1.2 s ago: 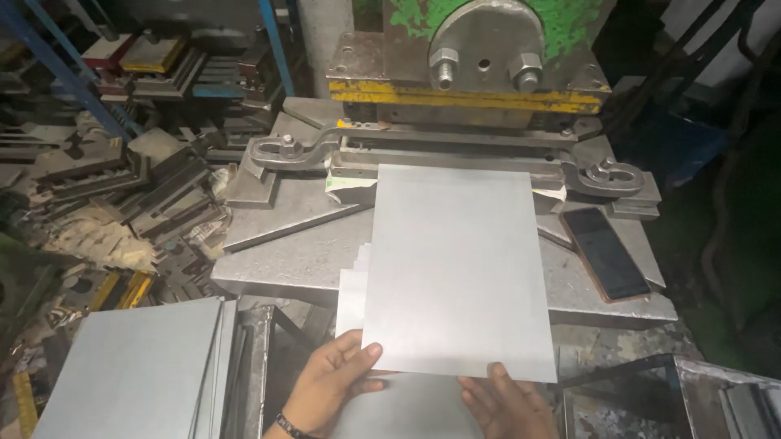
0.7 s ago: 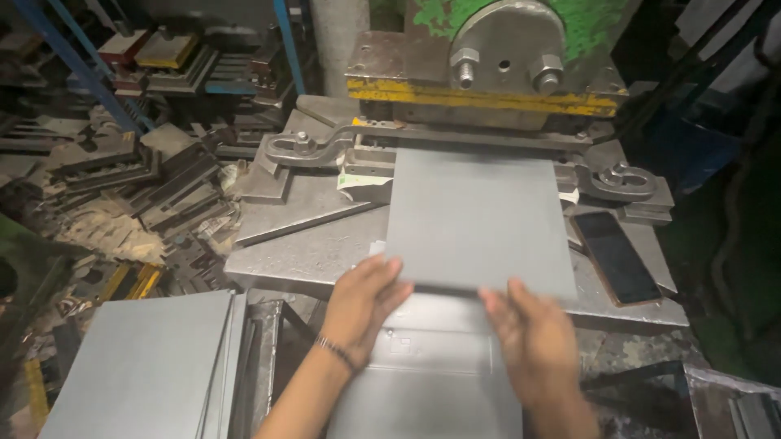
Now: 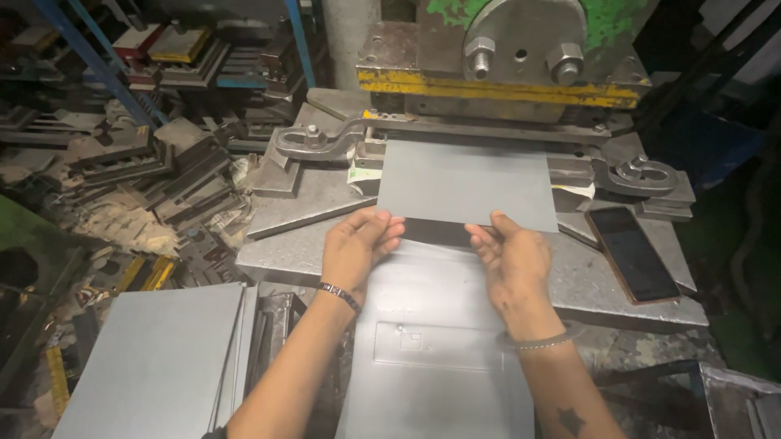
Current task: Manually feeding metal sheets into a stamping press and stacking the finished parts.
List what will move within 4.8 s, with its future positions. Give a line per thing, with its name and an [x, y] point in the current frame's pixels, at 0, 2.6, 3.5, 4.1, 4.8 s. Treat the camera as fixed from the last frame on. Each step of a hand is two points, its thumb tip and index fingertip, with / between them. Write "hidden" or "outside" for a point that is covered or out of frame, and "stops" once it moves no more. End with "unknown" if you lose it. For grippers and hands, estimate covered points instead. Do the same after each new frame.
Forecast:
grey metal sheet: [467, 178] [434, 353] stops
grey metal sheet: [156, 366] [287, 285] [477, 182] [463, 183] [463, 180]
left hand: [383, 214]/[391, 215] [188, 339]/[199, 330] [394, 212]/[404, 216] [378, 214]/[388, 216] [377, 211]/[386, 211]
right hand: [497, 215]/[494, 216] [464, 433]/[464, 398] [504, 215]/[499, 217] [488, 215]/[484, 219] [487, 207]/[480, 215]

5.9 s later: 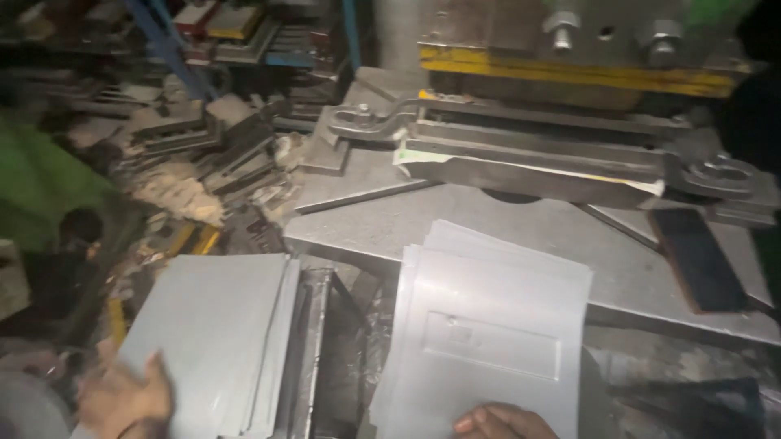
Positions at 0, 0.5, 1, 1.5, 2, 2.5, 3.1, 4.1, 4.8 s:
grey metal sheet: [195, 341] [91, 351] [533, 242] [575, 166] [556, 156] [559, 157] [582, 151] [502, 338] [489, 338]
left hand: [153, 356]/[97, 351] [7, 410]/[2, 395] [444, 227]/[447, 216] [447, 192]/[450, 199] [435, 189]/[442, 194] [435, 187]/[442, 192] [396, 191]/[404, 196] [401, 311]/[397, 329] [417, 308]/[411, 300]
right hand: [480, 410]/[470, 433] [468, 402]/[463, 419] [521, 417]/[510, 413] [569, 204]/[559, 206] [555, 201]/[545, 204] [553, 200]/[543, 206] [540, 193]/[526, 196] [533, 327]/[538, 330] [559, 365]/[559, 346]

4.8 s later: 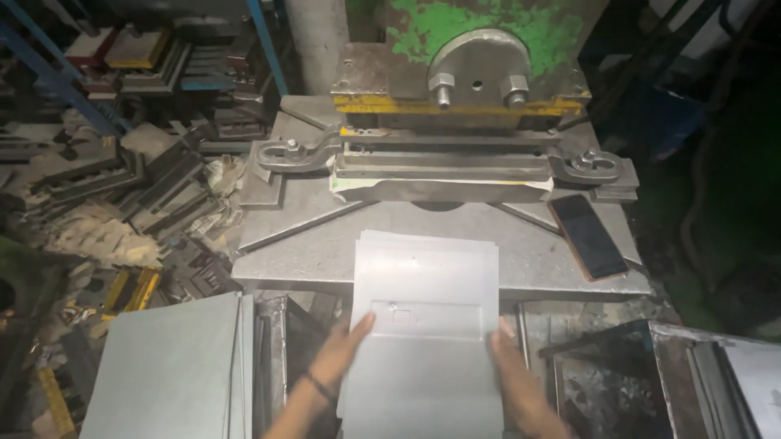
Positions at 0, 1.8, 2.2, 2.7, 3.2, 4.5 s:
grey metal sheet: [425, 332] [430, 352] stops
grey metal sheet: [165, 372] [239, 331] [462, 231] [457, 188] [440, 188] [453, 213]
stack of stamped metal sheets: [425, 335] [431, 354] stops
left hand: [372, 315]/[367, 308] outside [393, 283]/[399, 274] [389, 222]/[397, 223] [369, 222]/[377, 224] [335, 231]/[343, 232]
right hand: [500, 339]/[499, 323] [475, 398]/[471, 379] [506, 308]/[500, 305] [488, 216]/[489, 221] [467, 216]/[469, 217] [463, 261]/[445, 267]

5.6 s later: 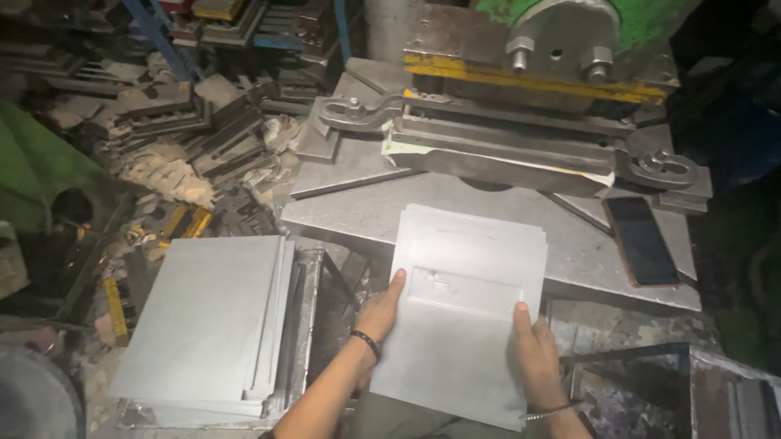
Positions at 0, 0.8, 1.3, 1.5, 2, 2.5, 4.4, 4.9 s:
grey metal sheet: [201, 317] [222, 377] [413, 274] [483, 241] [505, 174] [493, 165] [455, 320] [455, 320]
grey metal sheet: hidden [196, 313] [196, 313] [196, 313] [196, 313] [196, 313] [268, 315] [478, 253]
left hand: [398, 273]/[397, 296] [283, 410]/[258, 363] [339, 278]/[351, 253] [417, 240]/[426, 221] [422, 207]/[430, 209] [408, 193]/[416, 193] [196, 333]/[214, 314] [411, 257]/[420, 236]
right hand: [521, 308]/[520, 316] [590, 322]/[589, 317] unknown

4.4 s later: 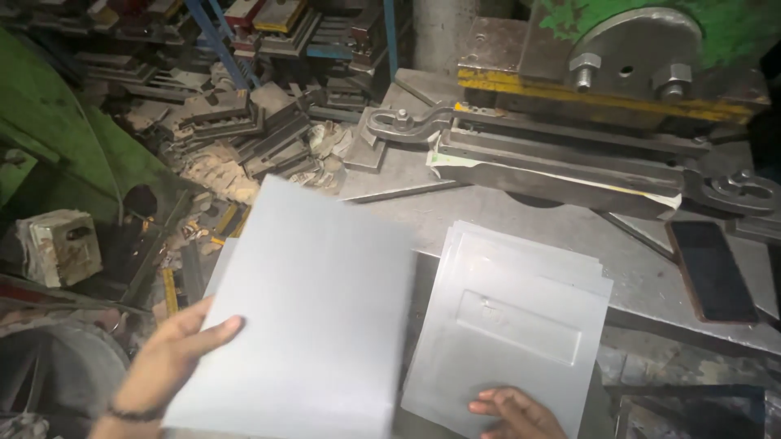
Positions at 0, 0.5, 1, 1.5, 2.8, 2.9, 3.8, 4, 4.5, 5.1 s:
grey metal sheet: [305, 311] [519, 260] [548, 176] [529, 169] [527, 220] [508, 279] [496, 331] stops
grey metal sheet: hidden [241, 311] [241, 311] [241, 311] [241, 311] [241, 311] [279, 346] [253, 318] [433, 275] [553, 239]
left hand: [239, 324]/[256, 307] [447, 261]/[456, 241] [466, 199]/[471, 203] [448, 190]/[453, 194] [331, 204]/[322, 200] [301, 245]/[270, 243] [330, 383]/[323, 348] [257, 355]/[241, 302] [342, 284]/[354, 253] [467, 220]/[475, 210]
right hand: [501, 393]/[487, 401] [514, 361]/[518, 346] [560, 209]/[552, 210] [539, 202]/[533, 203] [540, 298]/[510, 303] [527, 368]/[503, 383] [516, 378]/[500, 389] [521, 372]/[504, 381] [461, 414]/[467, 363] [555, 319]/[548, 306]

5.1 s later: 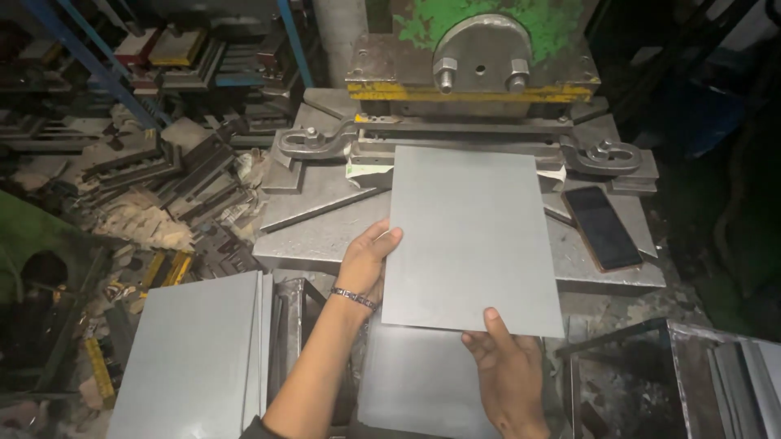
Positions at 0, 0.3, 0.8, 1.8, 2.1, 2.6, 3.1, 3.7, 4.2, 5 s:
grey metal sheet: [470, 238] [467, 204] [467, 178] [450, 179] [460, 181] [466, 329] stops
grey metal sheet: [189, 356] [189, 356] [189, 356] [189, 356] [189, 356] [191, 369] [198, 371] [263, 330] [454, 244] [468, 221]
left hand: [399, 232]/[407, 221] [398, 205]/[409, 206] [397, 207]/[403, 209] [382, 205]/[389, 207] [365, 196]/[380, 211] [296, 401]/[247, 375] [291, 373]/[236, 356] [175, 368]/[190, 338] [389, 264]/[399, 241] [391, 242]/[411, 209]
right hand: [491, 311]/[487, 299] [472, 265]/[471, 255] [482, 199]/[481, 197] [465, 198]/[468, 203] [460, 202]/[454, 208] [475, 388]/[458, 403] [483, 357]/[469, 374] [469, 373]/[456, 384] [484, 340]/[492, 326] [509, 329]/[502, 325]

